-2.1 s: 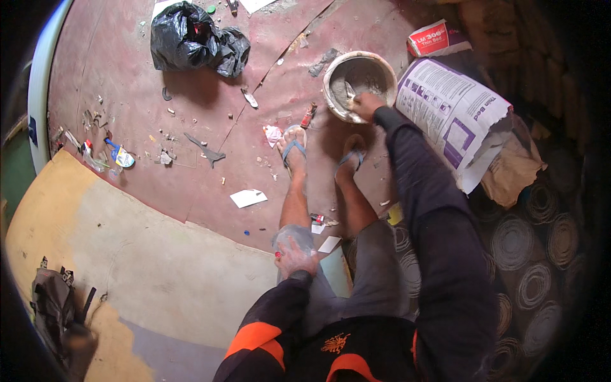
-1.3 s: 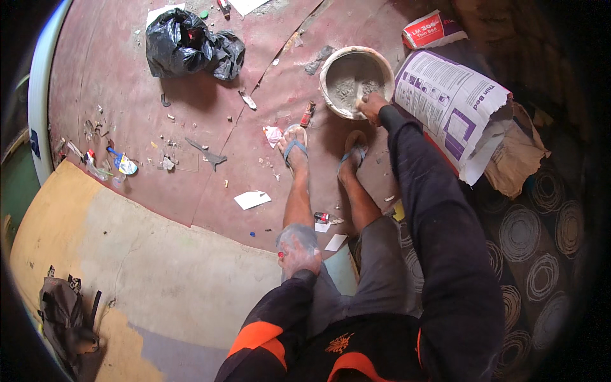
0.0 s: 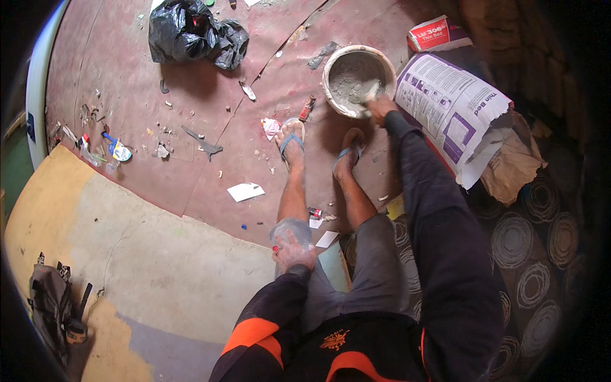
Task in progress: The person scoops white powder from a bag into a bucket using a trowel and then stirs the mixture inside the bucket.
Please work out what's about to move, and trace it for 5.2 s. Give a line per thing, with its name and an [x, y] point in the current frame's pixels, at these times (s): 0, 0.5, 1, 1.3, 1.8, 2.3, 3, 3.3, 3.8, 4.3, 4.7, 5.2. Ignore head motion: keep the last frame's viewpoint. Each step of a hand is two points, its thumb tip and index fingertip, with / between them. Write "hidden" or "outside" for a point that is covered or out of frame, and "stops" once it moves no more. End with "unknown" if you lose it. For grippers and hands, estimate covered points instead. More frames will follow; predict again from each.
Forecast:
metal trowel with wooden handle: [370, 94] [372, 80] [371, 76] [367, 80] [372, 84] [375, 83] [359, 93] [366, 89] [359, 92] [375, 97] [386, 96] [352, 73]
right hand: [367, 101]/[375, 100] [368, 94]/[371, 94] [366, 84]/[369, 87] [369, 87]/[374, 87] [369, 92]/[374, 94] [366, 93]/[370, 100] [365, 101]/[369, 105] [368, 97]/[373, 104] [366, 101]/[374, 104] [380, 105]/[385, 101] [396, 108]/[399, 105] [373, 79]/[363, 80]

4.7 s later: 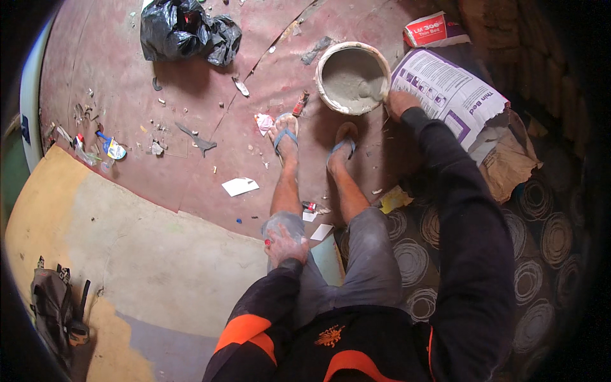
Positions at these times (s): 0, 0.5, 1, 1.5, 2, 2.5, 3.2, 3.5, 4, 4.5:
metal trowel with wooden handle: [380, 92] [346, 69] [372, 96] [365, 107] [359, 106] [352, 118] [365, 109] [359, 120] [359, 113] [361, 140]
left hand: [302, 240]/[278, 223] [299, 242]/[274, 225] [293, 241]/[270, 224] [300, 244]/[274, 228] [299, 250]/[276, 234] [300, 254]/[275, 241] stops
right hand: [390, 104]/[394, 101] [367, 75]/[357, 75] [380, 118]/[393, 115] [372, 127]/[376, 131] [363, 133]/[371, 129] [353, 138]/[363, 132] [364, 134]/[361, 136] [364, 140]/[360, 146] [362, 133]/[372, 125] [365, 159]/[370, 155]

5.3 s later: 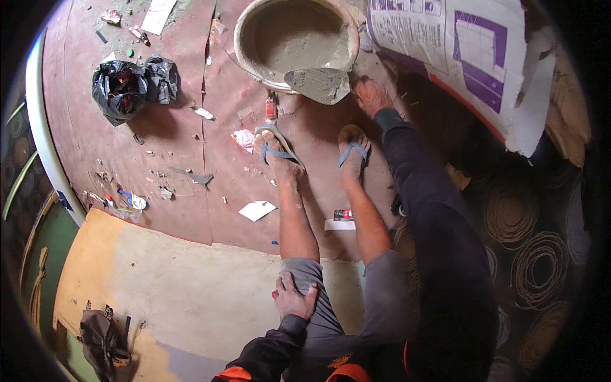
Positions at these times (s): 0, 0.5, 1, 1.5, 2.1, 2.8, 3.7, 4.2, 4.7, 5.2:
metal trowel with wooden handle: [329, 86] [396, 131] [389, 119] [343, 88] [343, 29] [335, 36] [371, 79] [363, 114] [353, 98] [357, 31]
left hand: [314, 287]/[285, 274] [314, 283]/[286, 270] [314, 282]/[286, 269] [309, 279]/[282, 264] [295, 277]/[269, 258] [294, 278]/[268, 259] [300, 279]/[271, 262] [308, 285]/[279, 268] [308, 281]/[279, 265] [307, 279]/[281, 262]
right hand: [360, 101]/[359, 88] [393, 166]/[391, 156] [382, 149]/[387, 138] [358, 112]/[371, 105] [367, 48]/[376, 50] [357, 64]/[366, 49] [377, 124]/[390, 116] [372, 141]/[381, 135] [364, 132]/[372, 120] [405, 44]/[400, 30]

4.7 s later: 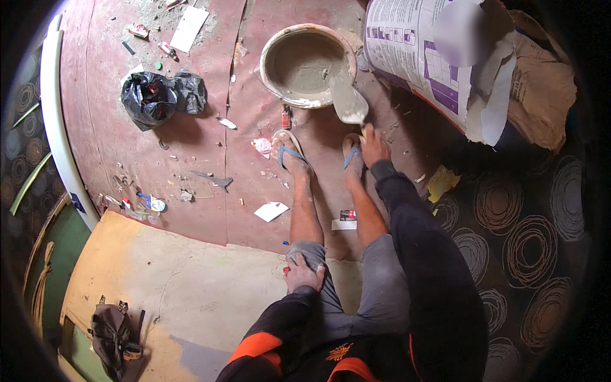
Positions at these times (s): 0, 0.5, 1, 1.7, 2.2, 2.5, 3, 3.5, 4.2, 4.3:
metal trowel with wooden handle: [353, 111] [354, 59] [327, 101] [332, 71] [368, 121] [378, 117] [414, 148] [386, 145] [295, 38] [301, 38]
left hand: [319, 267]/[293, 254] [318, 264]/[295, 250] [312, 263]/[288, 251] [308, 264]/[284, 249] [316, 264]/[291, 251] [319, 265]/[293, 252] [320, 266]/[296, 254] [322, 263]/[298, 250] [309, 252]/[289, 241] [304, 251]/[286, 240]
right hand: [363, 139]/[370, 129] [390, 68]/[386, 57] [348, 120]/[358, 119] [337, 86]/[335, 95] [380, 136]/[376, 150] [378, 139]/[387, 136] [408, 175]/[417, 167] [380, 166]/[389, 168] [285, 62]/[291, 61] [290, 62]/[297, 60]

